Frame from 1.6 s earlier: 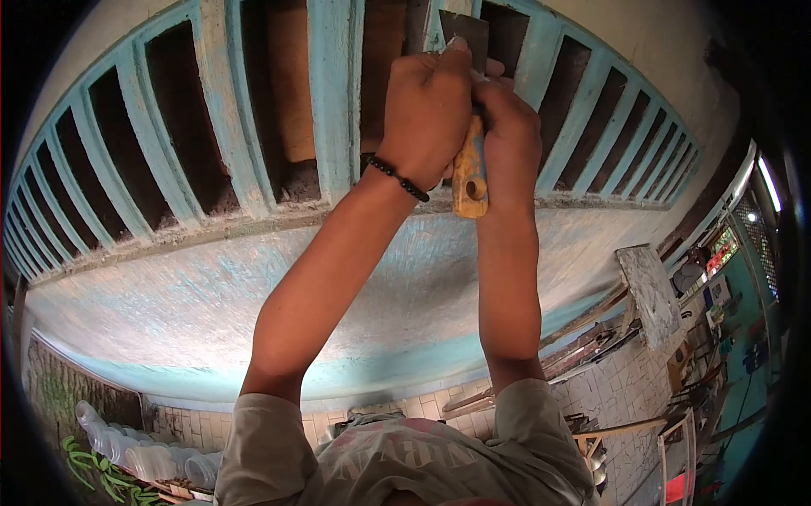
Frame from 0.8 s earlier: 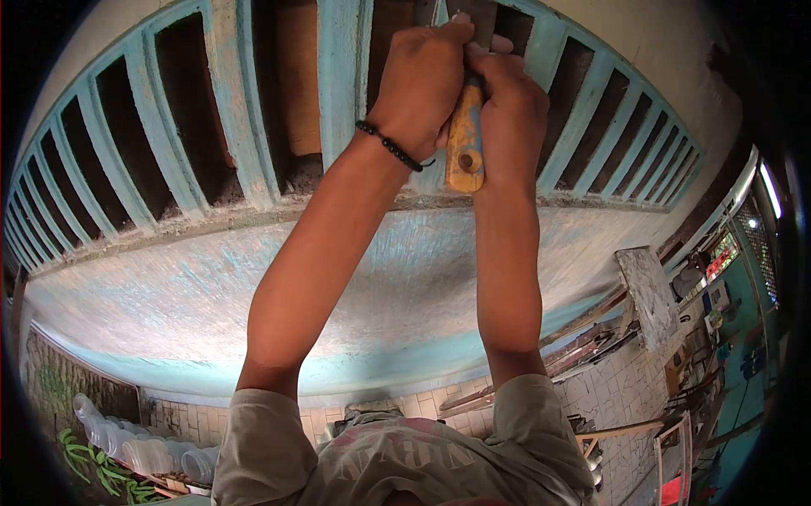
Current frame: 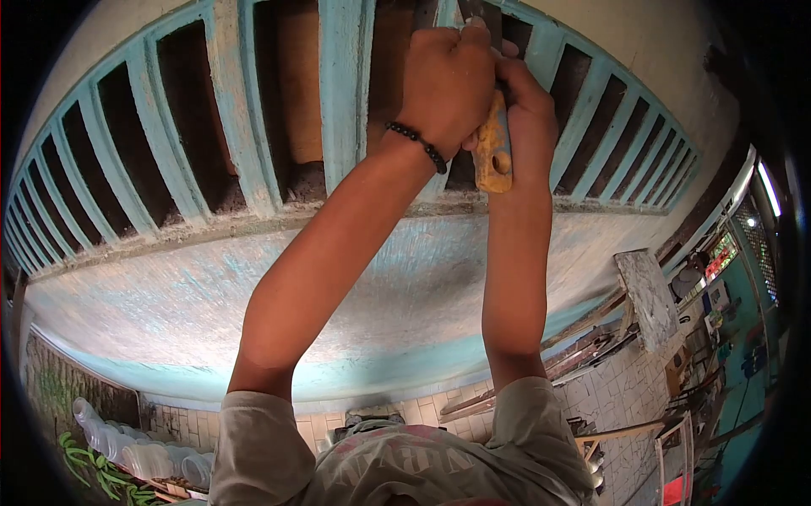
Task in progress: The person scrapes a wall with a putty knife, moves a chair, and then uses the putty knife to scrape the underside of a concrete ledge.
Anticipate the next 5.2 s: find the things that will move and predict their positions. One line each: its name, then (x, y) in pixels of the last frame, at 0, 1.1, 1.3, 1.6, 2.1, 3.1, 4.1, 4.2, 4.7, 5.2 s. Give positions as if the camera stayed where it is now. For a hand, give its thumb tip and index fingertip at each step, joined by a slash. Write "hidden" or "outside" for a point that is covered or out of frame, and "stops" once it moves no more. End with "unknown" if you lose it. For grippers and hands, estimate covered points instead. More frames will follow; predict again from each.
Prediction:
putty knife with yellow handle: (492, 96) (500, 103) (503, 95) (499, 102) (500, 93) (490, 107) (486, 138) (490, 132) stops
left hand: (477, 26)/(502, 65) (485, 36)/(499, 87) (490, 32)/(506, 75) (485, 41)/(499, 82) (482, 39)/(497, 69) (480, 40)/(500, 69) (474, 67)/(491, 106) (476, 65)/(494, 105) (479, 64)/(499, 99) (482, 61)/(500, 100)
right hand: (501, 58)/(472, 54) (507, 64)/(481, 55) (508, 62)/(482, 52) (507, 66)/(478, 59) (507, 61)/(477, 53) (496, 74)/(472, 71) (496, 98)/(472, 91) (496, 97)/(478, 85) (500, 93)/(478, 89) (504, 91)/(483, 81)

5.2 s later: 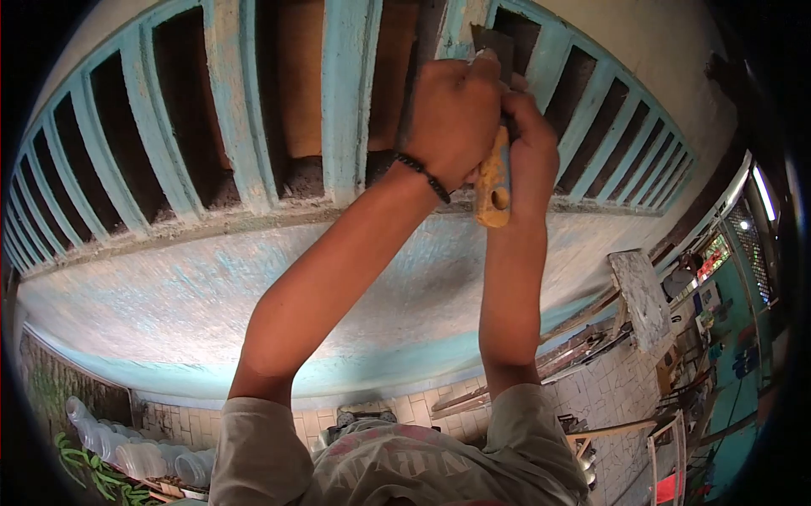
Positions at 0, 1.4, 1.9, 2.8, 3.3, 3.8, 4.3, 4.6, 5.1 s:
putty knife with yellow handle: (499, 126) (474, 173) (479, 166) (480, 159) (491, 144) (478, 165) (475, 185) (465, 191) (461, 184)
left hand: (491, 58)/(507, 98) (471, 106)/(493, 140) (472, 102)/(492, 135) (477, 88)/(495, 130) (482, 80)/(501, 110) (474, 101)/(493, 125) (468, 120)/(487, 162) (464, 122)/(486, 155) (460, 125)/(486, 149)
right hand: (511, 90)/(490, 79) (480, 137)/(463, 143) (484, 129)/(465, 130) (490, 122)/(471, 118) (496, 112)/(475, 108) (485, 129)/(468, 129) (478, 150)/(461, 156) (472, 153)/(454, 156) (470, 155)/(452, 156)

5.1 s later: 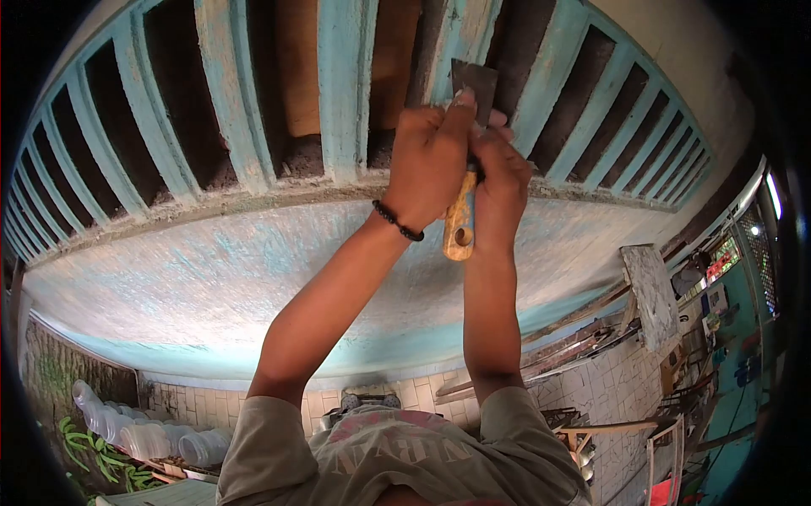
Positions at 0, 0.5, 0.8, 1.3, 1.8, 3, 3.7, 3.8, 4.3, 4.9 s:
left hand: (469, 101)/(497, 129) (470, 99)/(495, 143) (466, 112)/(487, 154) (474, 115)/(494, 144) (475, 115)/(500, 139) (463, 94)/(499, 123) (472, 93)/(499, 137) (469, 96)/(498, 140) (471, 94)/(493, 126) (478, 85)/(499, 129)
right hand: (478, 134)/(459, 134) (475, 136)/(457, 133) (473, 147)/(455, 145) (483, 143)/(463, 145) (482, 145)/(466, 152) (475, 126)/(457, 137) (480, 128)/(464, 141) (477, 129)/(460, 142) (479, 122)/(460, 136) (487, 115)/(466, 119)

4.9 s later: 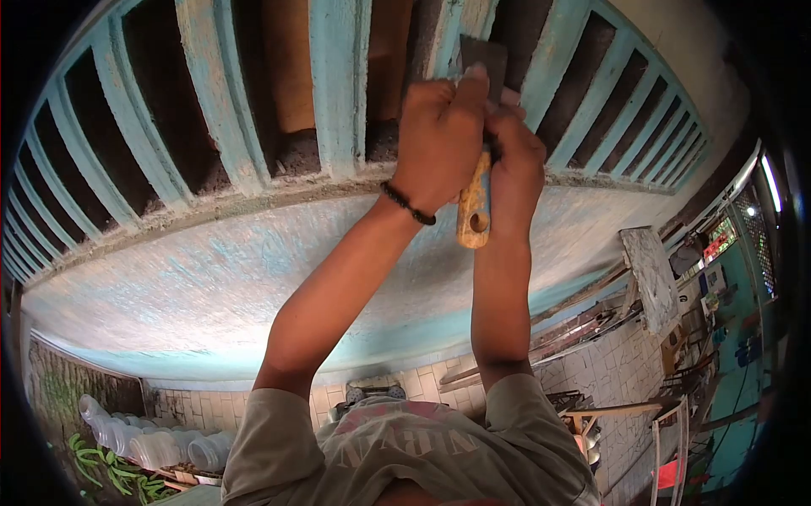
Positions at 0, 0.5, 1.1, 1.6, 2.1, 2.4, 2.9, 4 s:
putty knife with yellow handle: (483, 147) (485, 134) (499, 143) (514, 121) (516, 114) (481, 237) (494, 342) (591, 256)
left hand: (482, 72)/(504, 118) (483, 63)/(508, 99) (497, 72)/(508, 116) (511, 48)/(522, 91) (510, 37)/(522, 80) (473, 197)/(461, 226) (389, 345)/(388, 338) (323, 323)/(325, 306)
right hand: (492, 104)/(470, 108) (491, 98)/(469, 105) (512, 103)/(485, 100) (522, 85)/(495, 77) (523, 74)/(497, 66) (491, 211)/(471, 219) (489, 342)/(481, 342) (592, 269)/(606, 261)

